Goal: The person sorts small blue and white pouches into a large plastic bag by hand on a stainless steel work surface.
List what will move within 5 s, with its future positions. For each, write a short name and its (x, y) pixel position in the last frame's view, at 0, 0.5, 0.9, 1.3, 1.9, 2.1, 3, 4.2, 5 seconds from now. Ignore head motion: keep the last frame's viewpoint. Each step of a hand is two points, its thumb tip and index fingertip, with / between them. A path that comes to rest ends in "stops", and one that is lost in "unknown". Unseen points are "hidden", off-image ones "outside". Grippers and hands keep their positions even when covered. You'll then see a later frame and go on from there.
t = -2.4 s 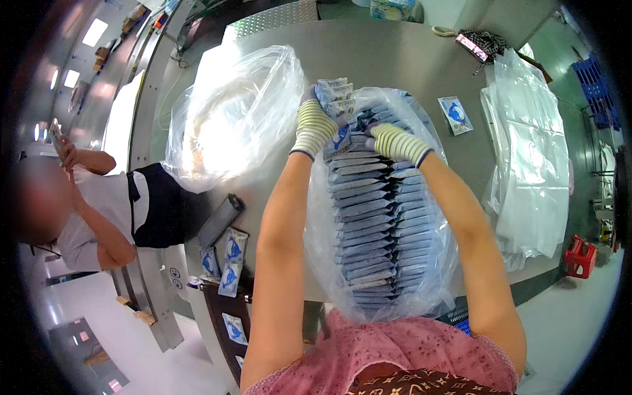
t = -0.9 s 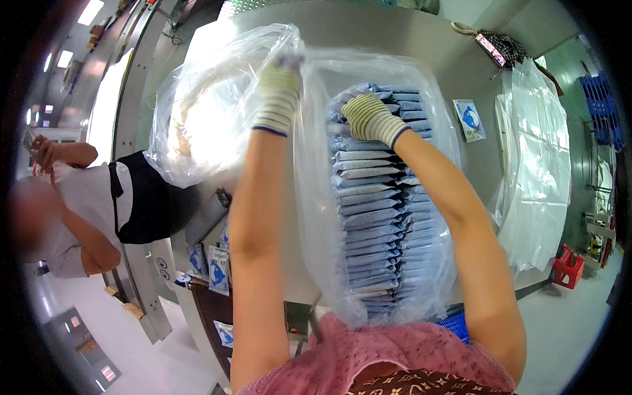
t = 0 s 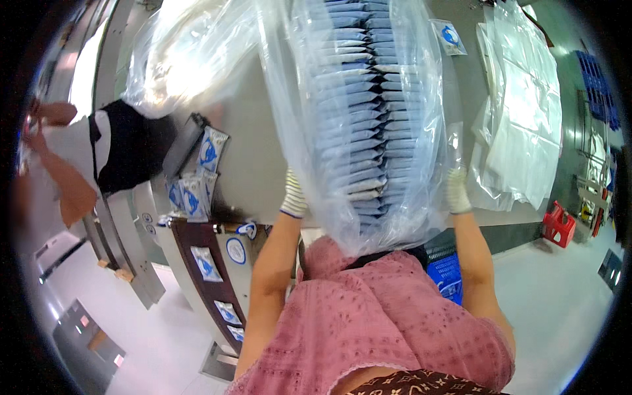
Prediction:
large clear plastic bag of pouches: (363, 114) (379, 109) (379, 109) (379, 109) (378, 125) (379, 121) (382, 113) (369, 120) (352, 119)
stack of blue and white pouches: (196, 195) (196, 195) (220, 180) (244, 186) (398, 204) (406, 212) hidden hidden hidden
stack of blue and white pouches: hidden hidden hidden hidden hidden hidden (200, 175) (263, 101) (233, 176)
left hand: (293, 157)/(296, 144) (251, 204)/(242, 185) (226, 182)/(221, 171) (256, 214)/(253, 196) (394, 219)/(405, 177) (417, 231)/(421, 202) (210, 192)/(204, 183) (271, 92)/(256, 91) (227, 180)/(220, 176)
right hand: (458, 168)/(462, 154) (379, 280)/(375, 242) (232, 166)/(239, 165) (246, 206)/(250, 176) (419, 291)/(438, 245) (466, 235)/(476, 207) (424, 225)/(413, 186) (404, 225)/(408, 185) (235, 173)/(242, 169)

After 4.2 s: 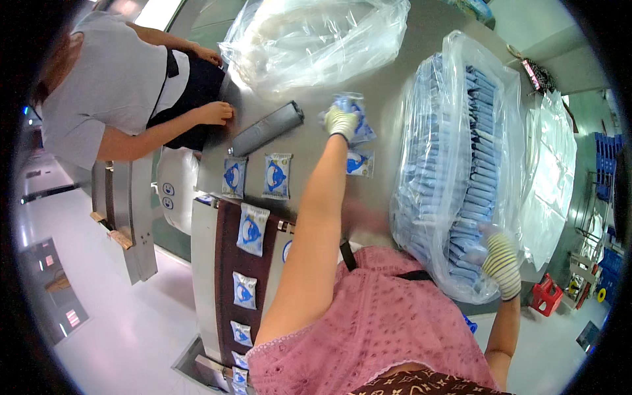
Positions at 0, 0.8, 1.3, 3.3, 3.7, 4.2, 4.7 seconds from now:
stack of blue and white pouches: (351, 118) (300, 179) (368, 176) hidden hidden hidden hidden
left hand: (363, 114)/(345, 107) (289, 181)/(278, 175) (365, 189)/(367, 169) (277, 214)/(263, 208) (271, 311)/(261, 312) (269, 357)/(261, 360) (278, 355)/(272, 360)
right hand: (468, 258)/(477, 226) (312, 176)/(314, 175) (363, 220)/(388, 163) (298, 150)/(283, 134) (269, 202)/(253, 195) (265, 197)/(256, 189) (273, 210)/(266, 204)

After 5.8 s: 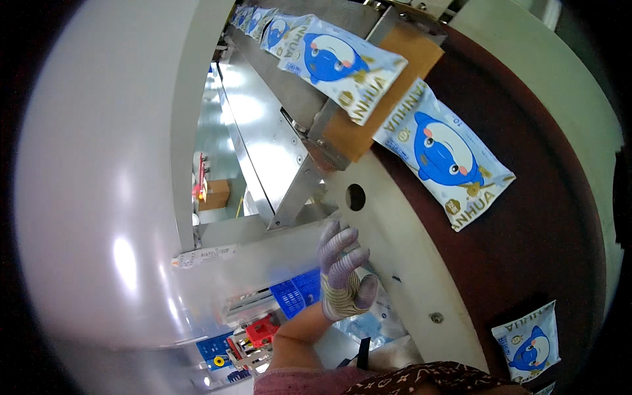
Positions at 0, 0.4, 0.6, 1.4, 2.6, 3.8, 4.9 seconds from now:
left hand: (373, 280)/(363, 249) (488, 365)/(505, 346) unknown

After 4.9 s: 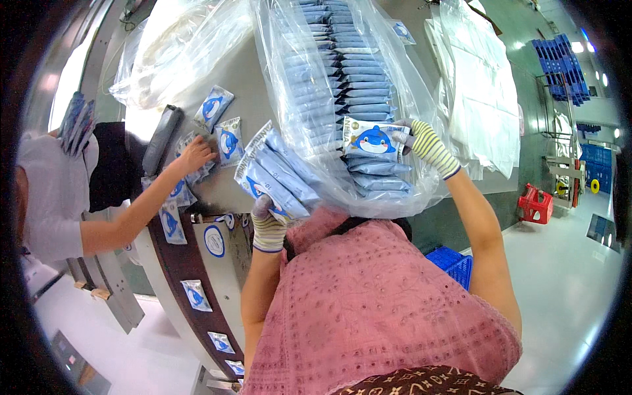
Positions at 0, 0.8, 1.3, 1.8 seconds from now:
bunch of blue and white pouches: (276, 176) (255, 178) (241, 186) (284, 171)
blue and white dolphin pouch: (374, 139) (374, 158) (377, 163) (422, 200)
left hand: (260, 200)/(277, 169) (234, 208)/(249, 173) (219, 214)/(242, 181) (255, 190)/(283, 165)
right hand: (394, 134)/(394, 129) (392, 183)/(379, 142) (388, 171)/(386, 144) (408, 218)/(405, 196)

